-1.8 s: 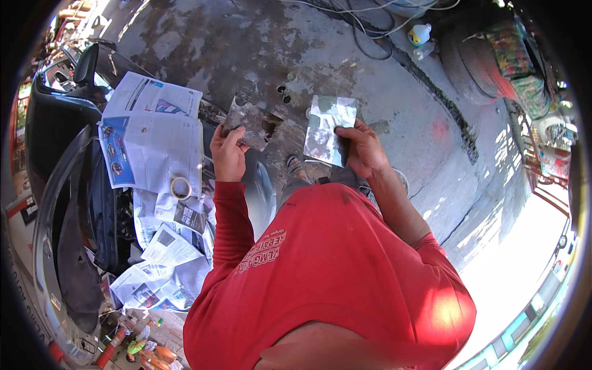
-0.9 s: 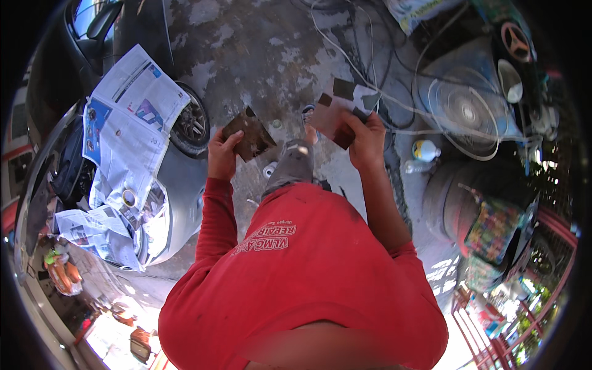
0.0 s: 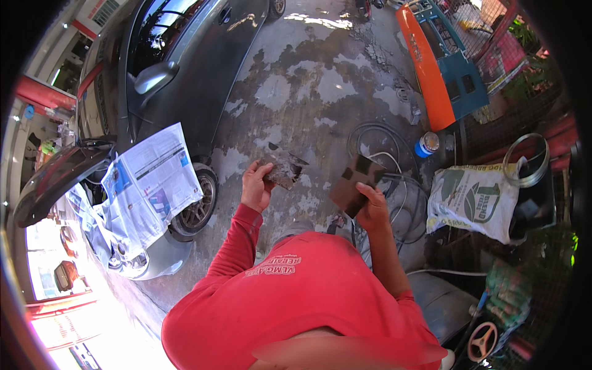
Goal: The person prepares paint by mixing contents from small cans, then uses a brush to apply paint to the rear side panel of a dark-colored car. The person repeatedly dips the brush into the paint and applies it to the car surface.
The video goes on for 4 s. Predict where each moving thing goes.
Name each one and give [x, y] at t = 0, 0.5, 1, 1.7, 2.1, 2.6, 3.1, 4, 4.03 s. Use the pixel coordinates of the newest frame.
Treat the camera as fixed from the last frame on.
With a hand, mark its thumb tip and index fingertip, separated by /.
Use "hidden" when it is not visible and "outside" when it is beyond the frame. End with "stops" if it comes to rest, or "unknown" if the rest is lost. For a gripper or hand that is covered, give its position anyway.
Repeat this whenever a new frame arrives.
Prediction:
stained metal plate with one green paint patch: [284, 166] [305, 58] outside outside [361, 2] outside outside outside outside
paint test card with several green patches: [357, 185] [324, 71] [334, 6] outside outside outside stops
left hand: [269, 163]/[268, 157] [297, 62]/[294, 61] [330, 8]/[310, 3] outside outside outside outside outside outside
right hand: [360, 185]/[355, 175] [326, 67]/[322, 67] [334, 6]/[333, 6] outside outside/[363, 4] outside outside outside outside

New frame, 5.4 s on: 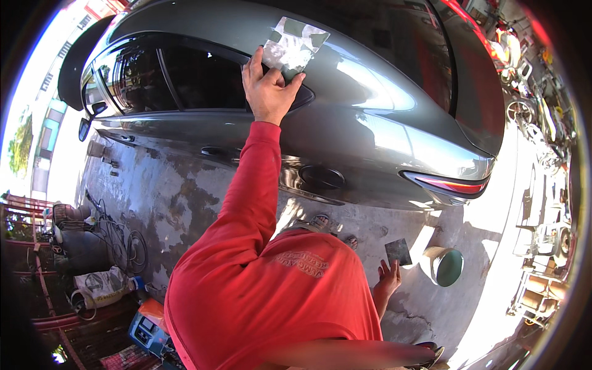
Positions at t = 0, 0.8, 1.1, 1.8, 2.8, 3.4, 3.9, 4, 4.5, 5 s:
stained metal plate with one green paint patch: [398, 253] [447, 217] [459, 198] [461, 226] [436, 240] [427, 234] [430, 247] [429, 243] [424, 239] [425, 242]
paint test card with several green patches: [294, 47] [379, 105] [453, 239] [452, 258] [438, 257] [435, 255] [434, 257] [434, 258] [433, 254] [432, 253]
left hand: [299, 78]/[279, 86] [372, 147]/[347, 148] [428, 252]/[424, 242] [447, 234]/[451, 226] [450, 222]/[457, 211] [442, 219]/[448, 211] [442, 232]/[448, 225] [441, 229]/[447, 222] [436, 223]/[444, 216] [436, 226]/[443, 219]
right hand: [395, 262]/[396, 260] [440, 249]/[438, 231] [444, 251]/[443, 227] [444, 262]/[448, 240] [429, 262]/[437, 246] [425, 262]/[433, 245] [424, 262]/[431, 245] [425, 263]/[431, 245] [423, 260]/[430, 243] [422, 259]/[429, 241]

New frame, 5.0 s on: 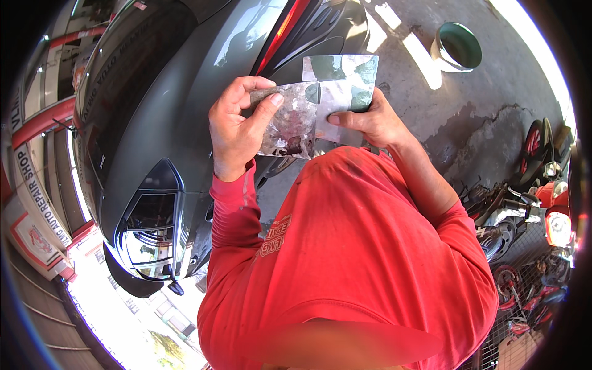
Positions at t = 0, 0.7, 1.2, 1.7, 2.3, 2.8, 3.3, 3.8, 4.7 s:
stained metal plate with one green paint patch: [290, 120] [282, 118] [290, 119] [289, 120] [280, 84] [283, 72] [301, 36] [261, 68] [408, 64]
paint test card with several green patches: [341, 97] [342, 97] [341, 94] [340, 94] [336, 100] [327, 88] [315, 74] [286, 104] [155, 165]
left hand: [275, 98]/[270, 85] [269, 94]/[263, 83] [278, 96]/[272, 84] [277, 95]/[270, 84] [256, 90]/[246, 91] [276, 88]/[267, 83] [312, 104]/[270, 81] [297, 118]/[268, 77] [173, 150]/[137, 178]
right hand: [332, 120]/[324, 94] [336, 119]/[327, 93] [333, 117]/[325, 93] [331, 117]/[322, 93] [333, 116]/[324, 95] [324, 113]/[318, 95] [310, 92]/[307, 70] [300, 104]/[285, 85] [401, 97]/[408, 73]

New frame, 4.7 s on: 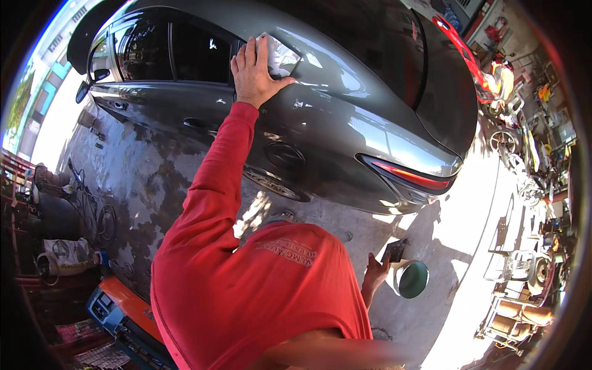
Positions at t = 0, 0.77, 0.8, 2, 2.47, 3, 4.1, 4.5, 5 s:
stained metal plate with one green paint patch: [395, 251] [385, 255] [385, 254] [381, 250] [381, 256] [388, 248] [354, 260] [334, 281] [331, 263]
paint test card with several green patches: [277, 58] [257, 38] [257, 37] [287, 28] [278, 36] [275, 44] [255, 35] [252, 34] [201, 172]
left hand: [292, 78]/[264, 37] [276, 55]/[246, 41] [276, 53]/[248, 40] [298, 52]/[277, 36] [295, 57]/[274, 48] [289, 63]/[265, 63] [273, 55]/[249, 56] [268, 55]/[245, 56] [217, 185]/[202, 188]
right hand: [370, 255]/[387, 253] [362, 260]/[380, 256] [362, 258]/[380, 255] [362, 253]/[373, 251] [362, 258]/[374, 257] [368, 253]/[379, 249] [337, 262]/[347, 262] [323, 276]/[327, 279] [348, 265]/[349, 268]

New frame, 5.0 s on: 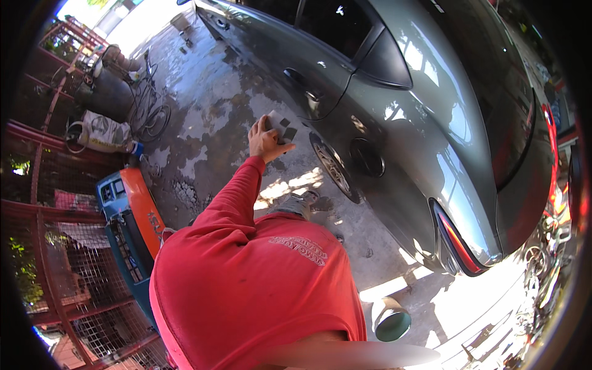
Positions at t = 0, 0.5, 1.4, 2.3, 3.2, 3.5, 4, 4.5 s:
stained metal plate with one green paint patch: [342, 273] [350, 255] hidden [229, 76] [163, 51] [159, 58] [154, 56] [150, 47]
paint test card with several green patches: [280, 128] [236, 133] [196, 139] [154, 100] [137, 76] [134, 71] [134, 51] [151, 35]
left hand: [290, 148]/[273, 142] [244, 187]/[234, 189] [212, 157]/[203, 166] [169, 109]/[168, 122] [149, 100]/[149, 109] [141, 78]/[139, 86] [136, 58]/[133, 62] [151, 44]/[150, 46]
right hand: [354, 283]/[353, 286] [336, 255]/[334, 260] [325, 155]/[328, 161] [224, 78]/[231, 79] [161, 54]/[166, 53] [157, 60]/[161, 60] [149, 58]/[154, 58] [146, 48]/[149, 50]

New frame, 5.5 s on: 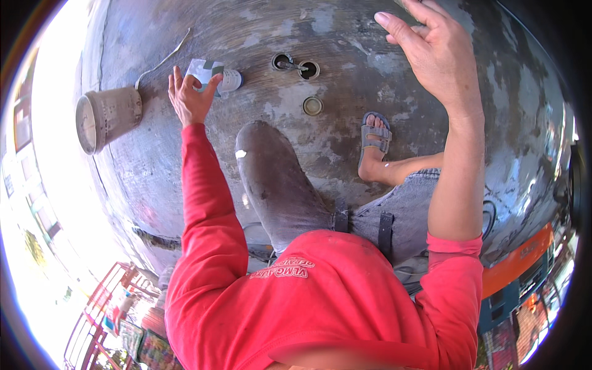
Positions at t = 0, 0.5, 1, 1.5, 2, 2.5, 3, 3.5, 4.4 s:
stained metal plate with one green paint patch: [471, 167] [469, 69] hidden hidden hidden hidden hidden hidden [319, 142]
small round paint can lid: [313, 105] [303, 105] [294, 105] [286, 105] [283, 105] [283, 105] [283, 105] hidden hidden
thin dark paint brush: [293, 66] [293, 66] [293, 66] [293, 66] [290, 66] [281, 75] [272, 84] [303, 101] [289, 103]
left hand: [223, 78]/[201, 83] [320, 113]/[319, 97] [318, 107]/[316, 95] [283, 90]/[278, 87] [288, 63]/[285, 65] [274, 68]/[272, 69] [265, 76]/[264, 76] [310, 105]/[309, 96] [286, 96]/[284, 95]
right hand: [385, 15]/outside [450, 64]/[471, 46] [432, 56]/[465, 30] [421, 42]/[450, 11] [415, 38]/[433, 15] [419, 42]/[426, 27] [427, 40]/[434, 33] [437, 48]/[444, 52] [331, 143]/[328, 141]

